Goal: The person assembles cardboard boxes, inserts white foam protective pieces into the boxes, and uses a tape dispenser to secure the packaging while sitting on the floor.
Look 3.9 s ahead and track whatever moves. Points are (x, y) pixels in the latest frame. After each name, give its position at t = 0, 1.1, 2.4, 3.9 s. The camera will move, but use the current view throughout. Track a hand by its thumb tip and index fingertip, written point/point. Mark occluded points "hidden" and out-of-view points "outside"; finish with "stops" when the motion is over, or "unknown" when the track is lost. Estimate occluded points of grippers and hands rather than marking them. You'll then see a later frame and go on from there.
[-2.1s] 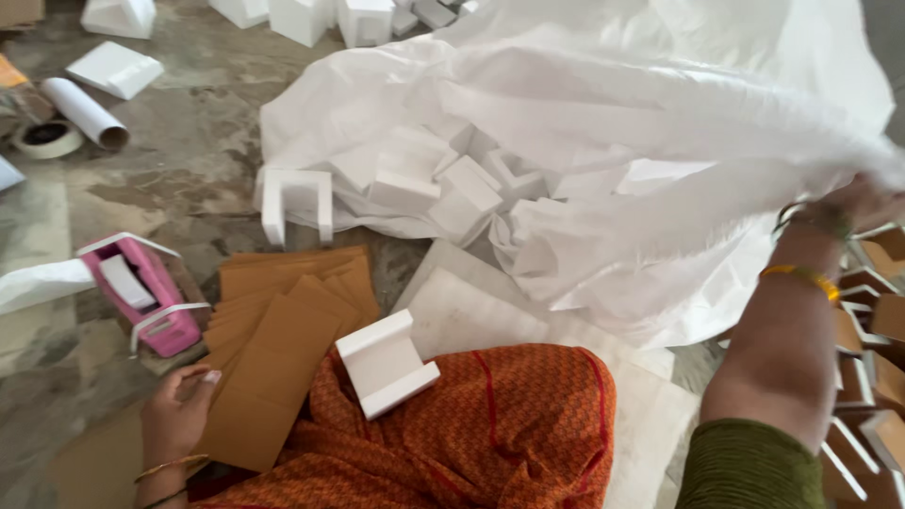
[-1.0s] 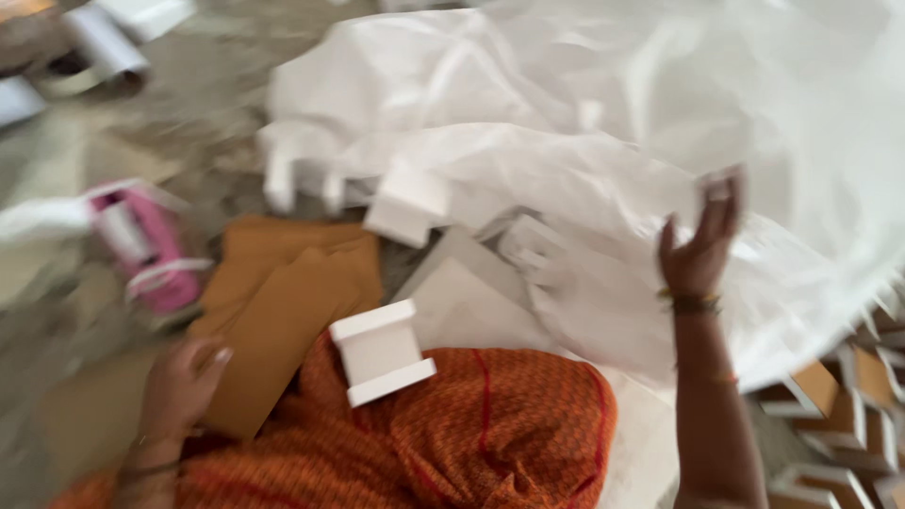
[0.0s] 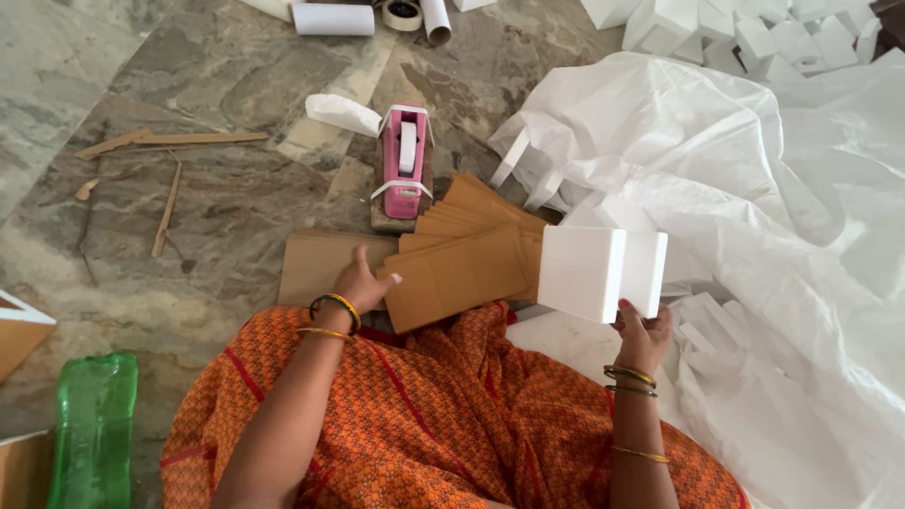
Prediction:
white U-shaped foam piece: (600, 273) (728, 322) (467, 262) (398, 265)
stack of brown cardboard sheets: (464, 257) (497, 244) (532, 216) (532, 216)
long grey-brown cardboard pile: (332, 269) (332, 269) (360, 283) (354, 272)
left hand: (398, 283)/(360, 250) (458, 241)/(419, 243) (296, 266)/(295, 263) (372, 261)/(355, 231)
right hand: (629, 301)/(641, 301) (737, 354)/(710, 322) (503, 293)/(523, 277) (454, 286)/(470, 252)

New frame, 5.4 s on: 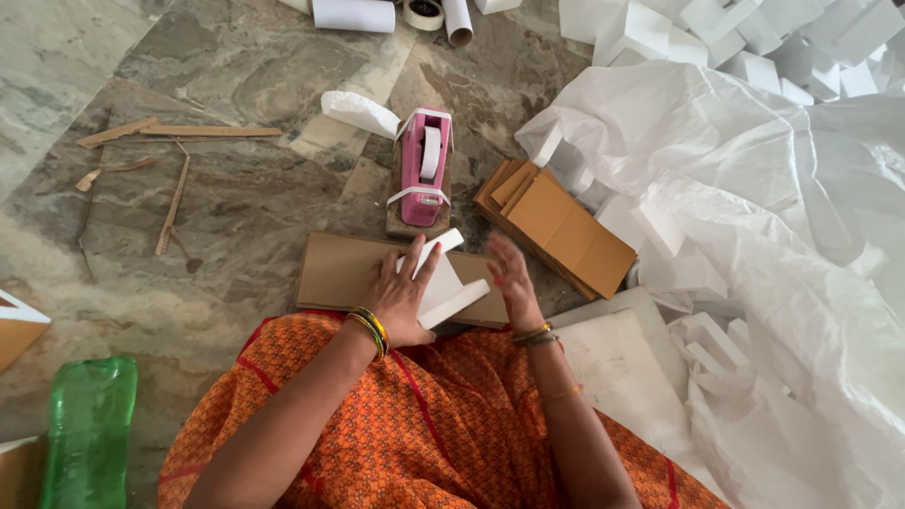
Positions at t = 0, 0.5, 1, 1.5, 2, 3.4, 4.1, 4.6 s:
white U-shaped foam piece: (443, 280) (457, 279) (453, 271) (448, 300) (436, 317) (464, 282) (430, 285) (432, 276)
brown creased cardboard sheet: hidden hidden (565, 227) (482, 262) (470, 307) (464, 288) (428, 302) (431, 286)
left hand: (427, 340)/(433, 241) (435, 326)/(456, 243) (431, 323)/(453, 244) (445, 334)/(445, 236) (443, 345)/(453, 280) (449, 337)/(452, 240) (400, 237)/(401, 227) (419, 231)/(420, 223)
right hand: (488, 281)/(489, 244) (495, 251)/(481, 225) (553, 269)/(583, 212) (474, 311)/(501, 265) (458, 315)/(458, 289) (498, 268)/(498, 239) (444, 285)/(451, 238) (454, 255)/(457, 221)

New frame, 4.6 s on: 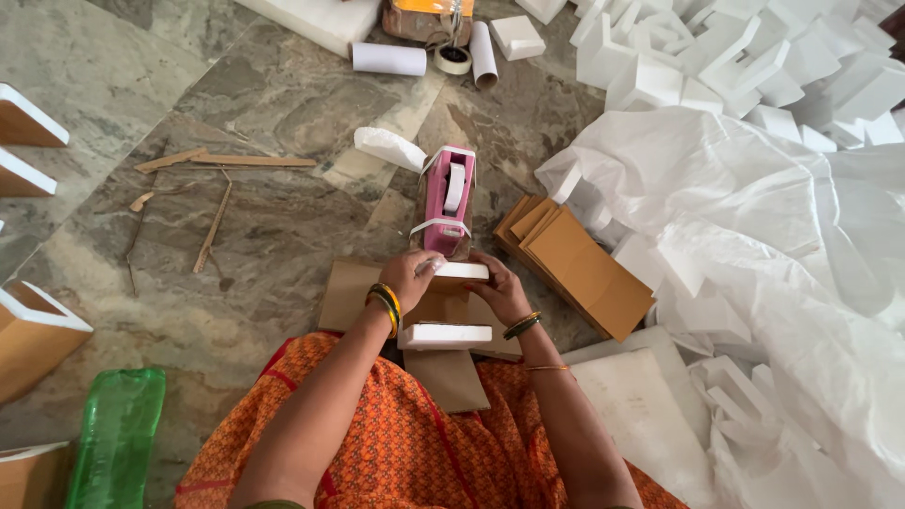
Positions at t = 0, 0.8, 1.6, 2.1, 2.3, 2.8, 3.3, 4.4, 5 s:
left hand: (437, 260)/(438, 252) (438, 272)/(442, 258) (459, 285)/(440, 260) (452, 295)/(443, 276) (451, 296)/(442, 278) (437, 291)/(439, 265) (449, 268)/(442, 251) (445, 263)/(438, 252) (440, 283)/(424, 242)
right hand: (469, 284)/(473, 252) (462, 214)/(461, 221) (459, 295)/(455, 297) (460, 247)/(457, 252) (453, 254)/(452, 259) (455, 292)/(452, 274) (473, 296)/(473, 283) (459, 278)/(460, 256) (461, 283)/(462, 261)

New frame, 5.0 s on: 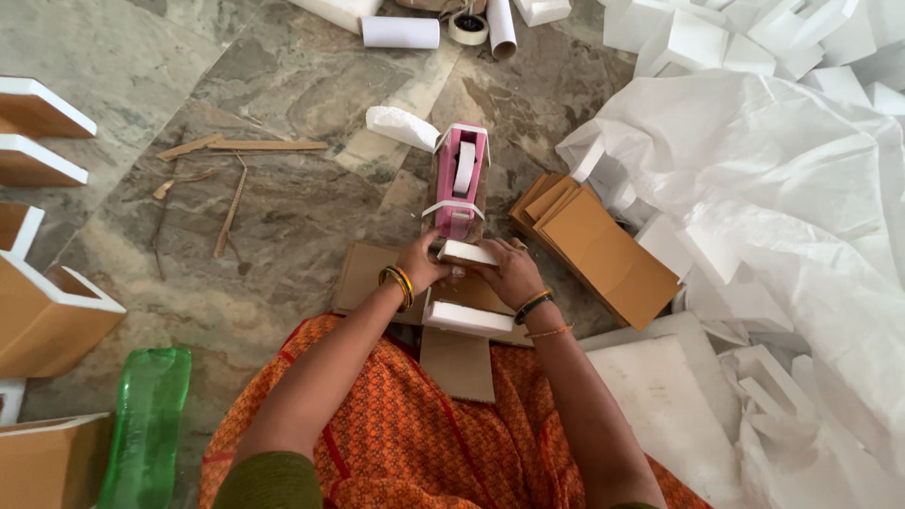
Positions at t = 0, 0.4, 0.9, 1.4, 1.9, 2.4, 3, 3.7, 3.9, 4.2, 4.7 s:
white U-shaped foam piece: (468, 288) (467, 292) (466, 296) (470, 299) (456, 269) (470, 312) (477, 324) (594, 283) (548, 312) (517, 334) (509, 337)
brown creased cardboard sheet: (464, 300) (463, 300) (462, 301) (466, 302) (455, 283) (465, 318) (474, 329) (594, 275) (547, 308) (510, 344) (507, 340)
left hand: (457, 269)/(442, 227) (459, 271)/(446, 236) (461, 232)/(451, 238) (461, 251)/(454, 249) (496, 318)/(518, 315) (475, 434)/(495, 377) (468, 305)/(458, 271) (445, 261)/(422, 202) (494, 313)/(480, 219) (489, 306)/(491, 238) (483, 305)/(487, 258)
right hand: (478, 269)/(478, 246) (481, 274)/(480, 249) (473, 274)/(477, 248) (476, 276)/(477, 251) (478, 280)/(478, 253) (483, 292)/(488, 267) (511, 324)/(526, 293) (604, 309)/(604, 292) (570, 314)/(566, 298) (538, 307)/(536, 277) (542, 284)/(529, 264)

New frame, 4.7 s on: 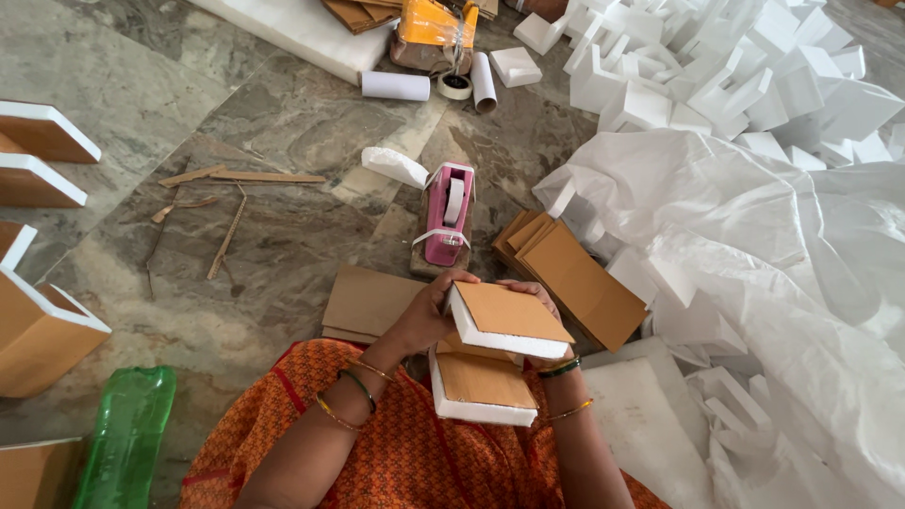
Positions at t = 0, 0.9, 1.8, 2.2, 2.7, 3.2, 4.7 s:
white U-shaped foam piece: (495, 353) (446, 326) (433, 319) (432, 317) (433, 311) (433, 312) (427, 322)
brown creased cardboard sheet: (493, 356) (446, 330) (432, 323) (434, 321) (434, 314) (433, 316) (429, 325)
left hand: (471, 323)/(475, 280) (445, 311)/(442, 265) (438, 307)/(435, 284) (436, 302)/(435, 281) (430, 278)/(434, 277) (429, 287)/(433, 278) (450, 302)/(435, 286)
right hand: (525, 303)/(513, 286) (457, 313)/(461, 289) (577, 437)/(555, 425) (544, 379)/(528, 369) (471, 240)/(466, 237) (460, 300)/(458, 300) (454, 263)/(453, 268)

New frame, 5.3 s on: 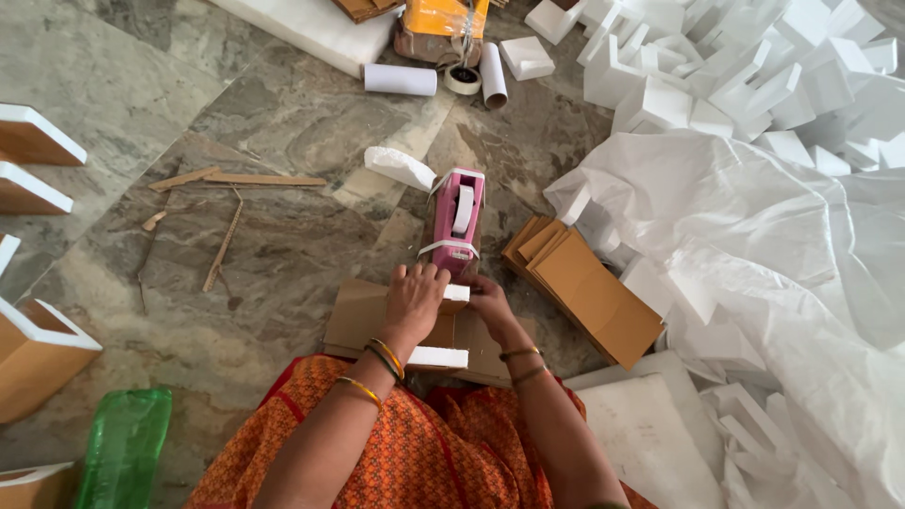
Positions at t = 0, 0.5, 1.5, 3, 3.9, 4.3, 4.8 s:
white U-shaped foam piece: (436, 328) (455, 326) (467, 328) (466, 332) (463, 346) (469, 316) (463, 311)
brown creased cardboard sheet: (437, 332) (449, 329) (464, 328) (462, 332) (460, 350) (472, 321) (468, 318)
left hand: (437, 294)/(441, 281) (444, 306)/(443, 271) (462, 246)/(461, 247) (451, 261)/(443, 275) (436, 283)/(429, 285) (440, 272)/(448, 277) (448, 295)/(455, 276)
right hand: (458, 301)/(455, 287) (474, 311)/(472, 297) (476, 312)/(471, 286) (476, 313)/(471, 287) (485, 333)/(484, 309) (494, 333)/(516, 330) (480, 339)/(508, 329)

